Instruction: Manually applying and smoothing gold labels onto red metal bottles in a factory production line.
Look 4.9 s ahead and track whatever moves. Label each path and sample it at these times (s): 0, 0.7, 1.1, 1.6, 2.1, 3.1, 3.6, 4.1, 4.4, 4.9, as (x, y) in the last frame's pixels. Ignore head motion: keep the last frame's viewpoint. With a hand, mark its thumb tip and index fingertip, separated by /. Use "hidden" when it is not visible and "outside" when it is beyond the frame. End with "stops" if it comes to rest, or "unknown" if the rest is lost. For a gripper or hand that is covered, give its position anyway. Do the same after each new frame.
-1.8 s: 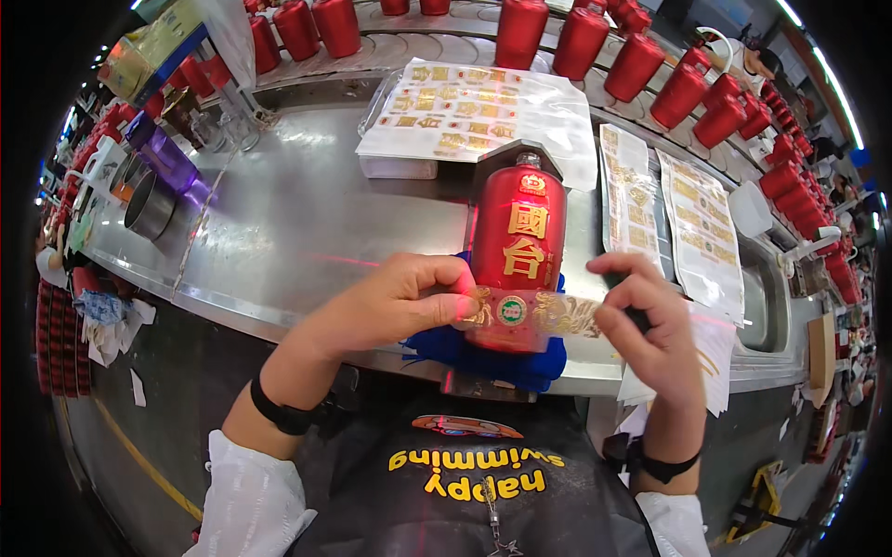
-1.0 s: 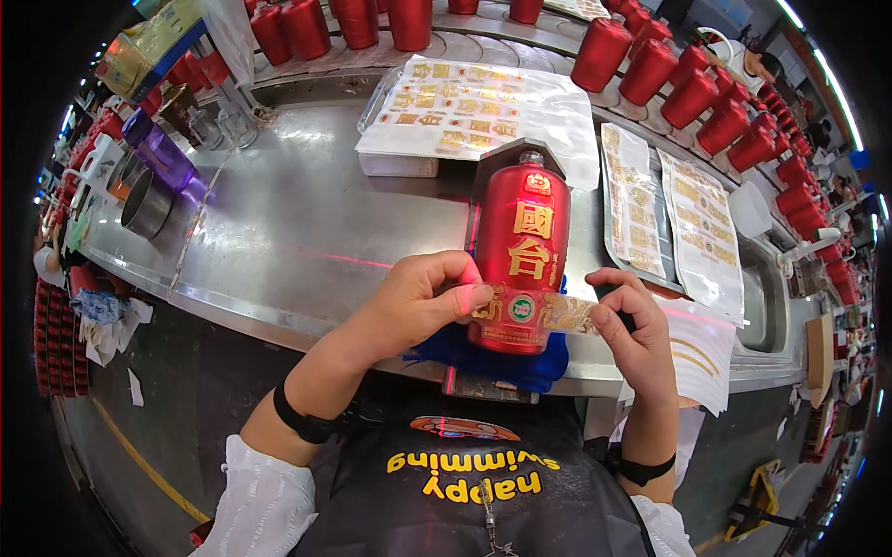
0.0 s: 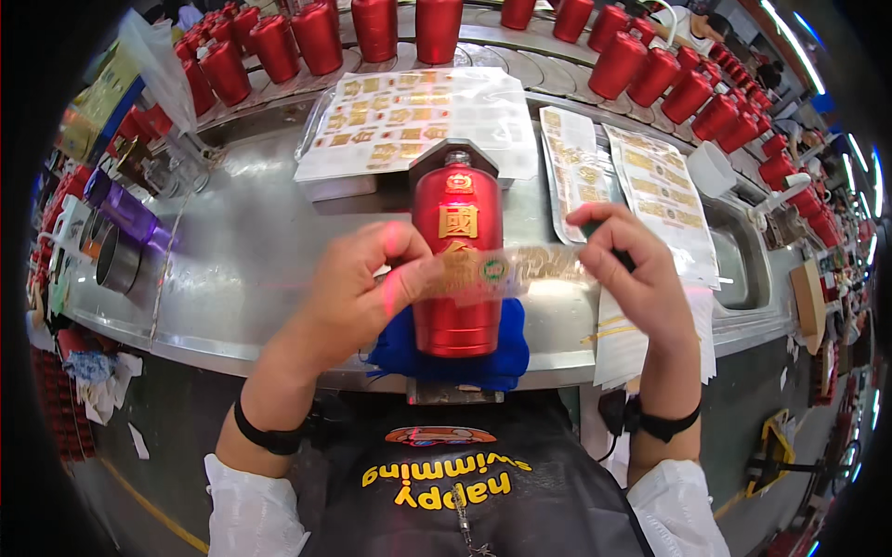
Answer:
wide gold dragon label with green seal: (495, 270) (720, 272) (703, 303) (736, 240) (468, 251) (471, 315) (468, 310) stops
dark green scraper card: (608, 245) hidden hidden hidden hidden (566, 294) (556, 289) stops
left hand: (437, 269)/(422, 276) (352, 238)/(347, 256) (350, 265)/(347, 288) (368, 260)/(366, 276) (449, 256)/(456, 194) (423, 302)/(422, 314) (422, 295)/(422, 307) (422, 293)/(421, 306) (423, 293)/(422, 306) (423, 292)/(417, 301)
right hand: (582, 254)/(593, 261) (742, 264)/(747, 265) (713, 300)/(716, 295) (744, 234)/(748, 235) (526, 245)/(541, 227) (541, 300)/(549, 312) (536, 298)/(547, 312) (535, 298)/(546, 313) (534, 300)/(544, 315) (528, 292)/(534, 304)

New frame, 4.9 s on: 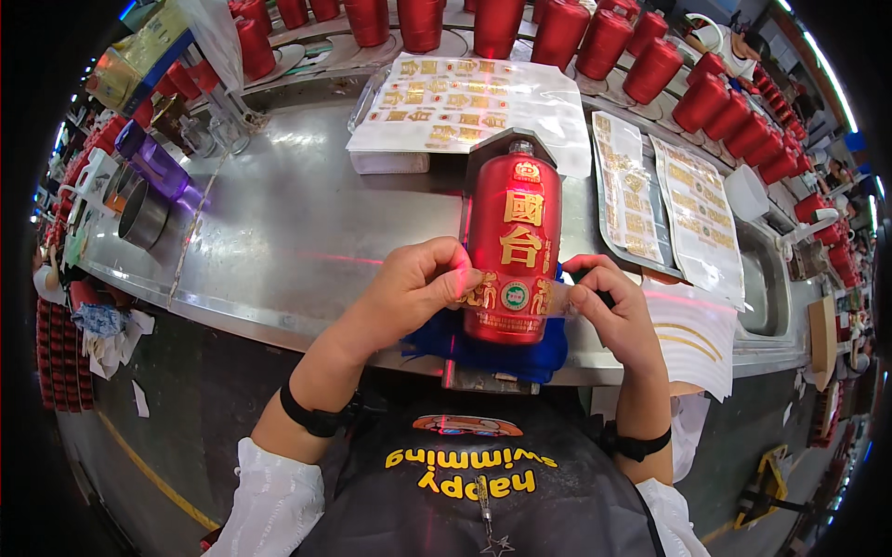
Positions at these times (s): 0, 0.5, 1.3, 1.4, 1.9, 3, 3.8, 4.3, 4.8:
dark green scraper card: (594, 290) (569, 291) (565, 300) (566, 301) (570, 307) (567, 320) (567, 320) (575, 319) (582, 318)
left hand: (476, 277)/(466, 285) (496, 295)/(469, 218) (491, 308)/(466, 219) (491, 325)/(464, 223) (503, 343)/(477, 230) (491, 286)/(470, 227) (517, 340)/(496, 249) (512, 348)/(464, 242) (508, 349)/(462, 247)
right hand: (573, 290)/(577, 303) (542, 300)/(553, 243) (530, 322)/(556, 240) (530, 327)/(557, 239) (531, 346)/(564, 237) (522, 357)/(562, 247) (524, 353)/(556, 253) (526, 358)/(542, 280) (528, 356)/(536, 292)

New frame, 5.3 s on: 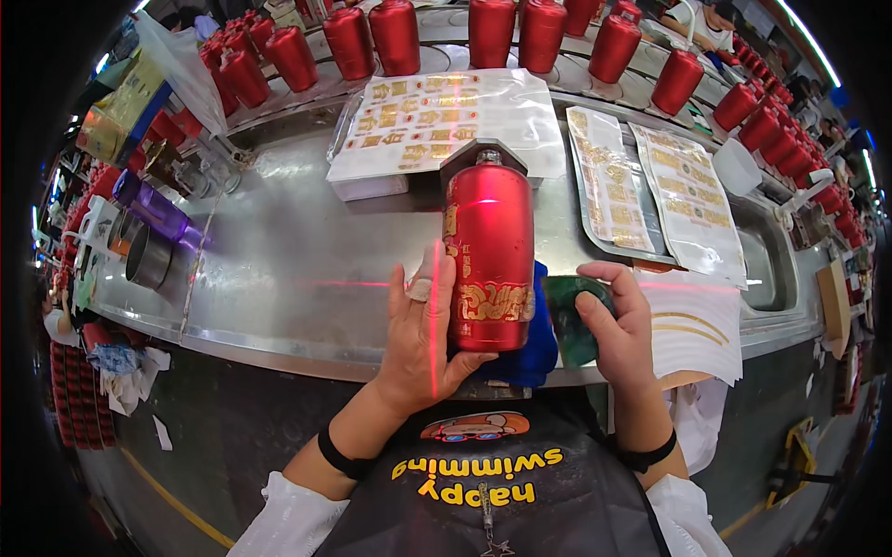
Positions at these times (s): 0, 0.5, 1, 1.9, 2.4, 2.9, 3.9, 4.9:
wide gold dragon label with green seal: (491, 301) (515, 306) (497, 302) (506, 301) (490, 297) (488, 299) hidden (487, 296)
dark green scraper card: (574, 315) (557, 325) (564, 307) (573, 299) (569, 295) (566, 291) (531, 261) (550, 253)
left hand: (496, 357)/(442, 258) (494, 299)/(509, 264) (478, 296)/(465, 236) (512, 344)/(489, 265) (512, 353)/(506, 283) (507, 354)/(504, 283) (487, 352)/(512, 316) (488, 341)/(435, 253)
right hand: (576, 299)/(576, 272) (550, 312)/(541, 282) (529, 303)/(535, 295) (579, 276)/(585, 249) (551, 319)/(538, 272) (559, 314)/(557, 272) (531, 276)/(545, 251) (545, 295)/(546, 266)

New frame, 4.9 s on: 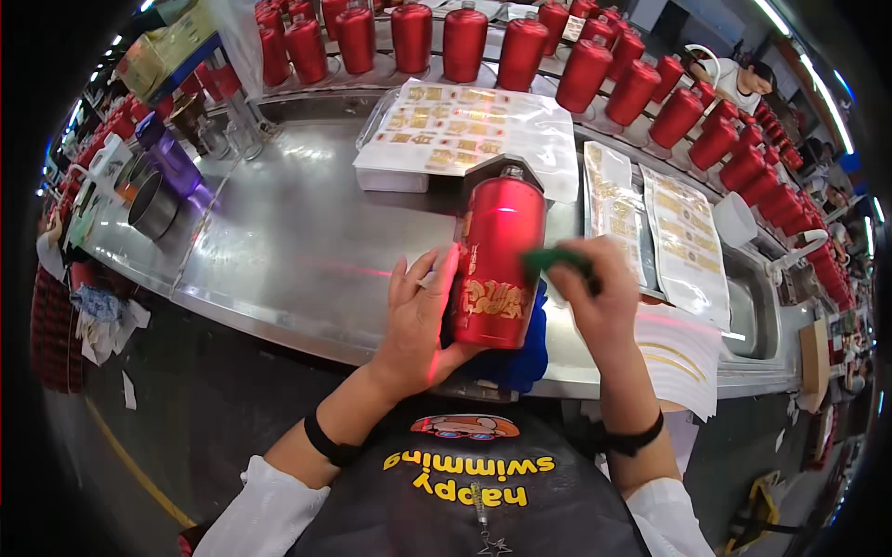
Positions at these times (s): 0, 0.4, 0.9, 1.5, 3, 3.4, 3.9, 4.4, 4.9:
dark green scraper card: (557, 265) (510, 333) (530, 352) (521, 348) (499, 373) (528, 297) (510, 305) (526, 325) (526, 333)
right hand: (547, 303)/(553, 275) (507, 342)/(502, 325) (524, 372)/(526, 344) (523, 372)/(524, 349) (504, 380)/(496, 367) (530, 316)/(527, 286) (515, 335)/(501, 311) (527, 342)/(525, 317) (530, 329)/(535, 318)

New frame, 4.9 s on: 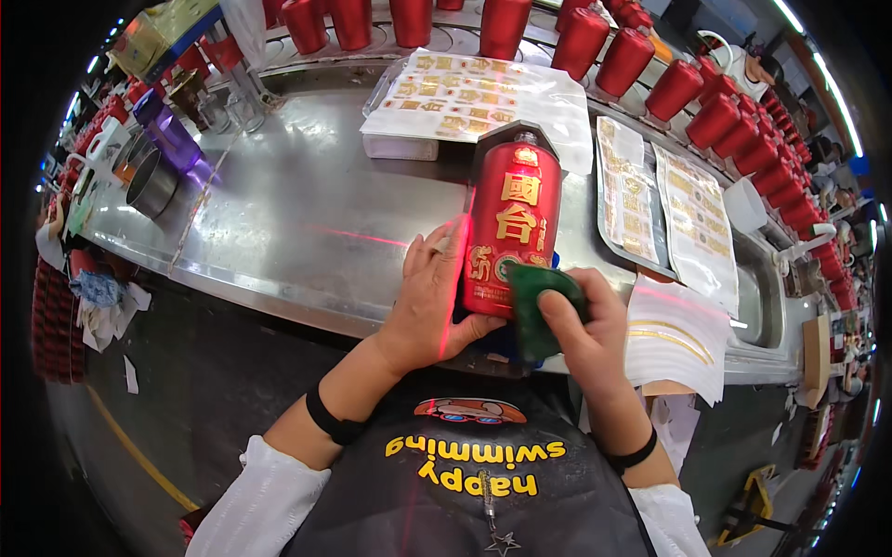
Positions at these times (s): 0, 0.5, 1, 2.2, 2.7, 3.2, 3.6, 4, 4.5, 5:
dark green scraper card: (541, 306) (661, 312) hidden hidden hidden hidden hidden hidden hidden hidden
thin gold strip: hidden (650, 335) (650, 338) (540, 323) (509, 315) (515, 310) (528, 310) stops
left hand: (507, 325)/(467, 216) (464, 318)/(445, 246) (458, 308)/(436, 241) (525, 338)/(525, 284) (474, 312)/(461, 305) (469, 300)/(458, 291) (488, 296)/(461, 247) (491, 297)/(460, 239) (504, 296)/(463, 231) (489, 289)/(459, 230)
right hand: (546, 302)/(550, 291) (655, 328)/(660, 295) (658, 346)/(667, 324) (559, 334)/(573, 324) (542, 320)/(551, 319) (555, 318)/(562, 321) (570, 318)/(578, 324) (578, 318)/(586, 326) stops

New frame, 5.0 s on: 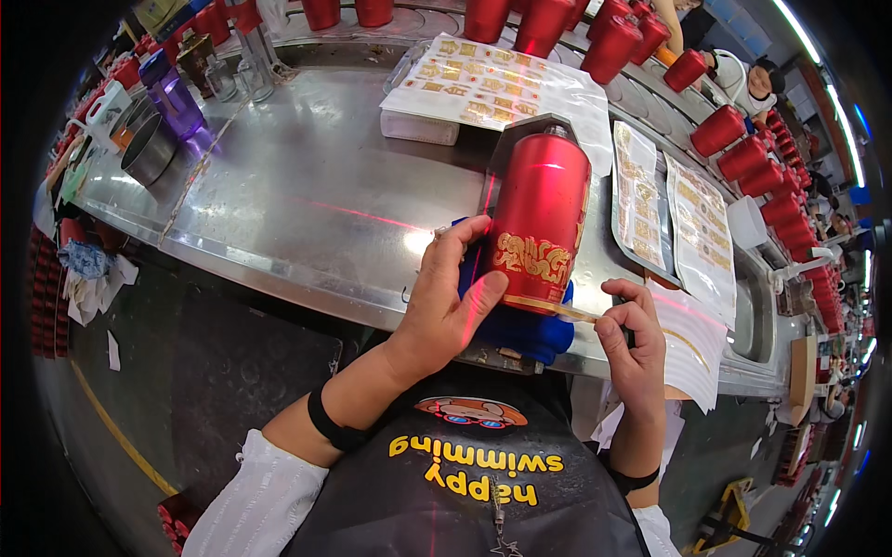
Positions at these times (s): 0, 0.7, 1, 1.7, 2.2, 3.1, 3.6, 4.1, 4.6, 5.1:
left hand: (511, 284)/(481, 221) (518, 294)/(485, 222) (515, 287)/(483, 222) (512, 291)/(483, 224) (504, 294)/(480, 227) (474, 324)/(483, 321) (469, 313)/(479, 309) (486, 337)/(504, 336) (496, 329)/(518, 338) (492, 333)/(511, 331)

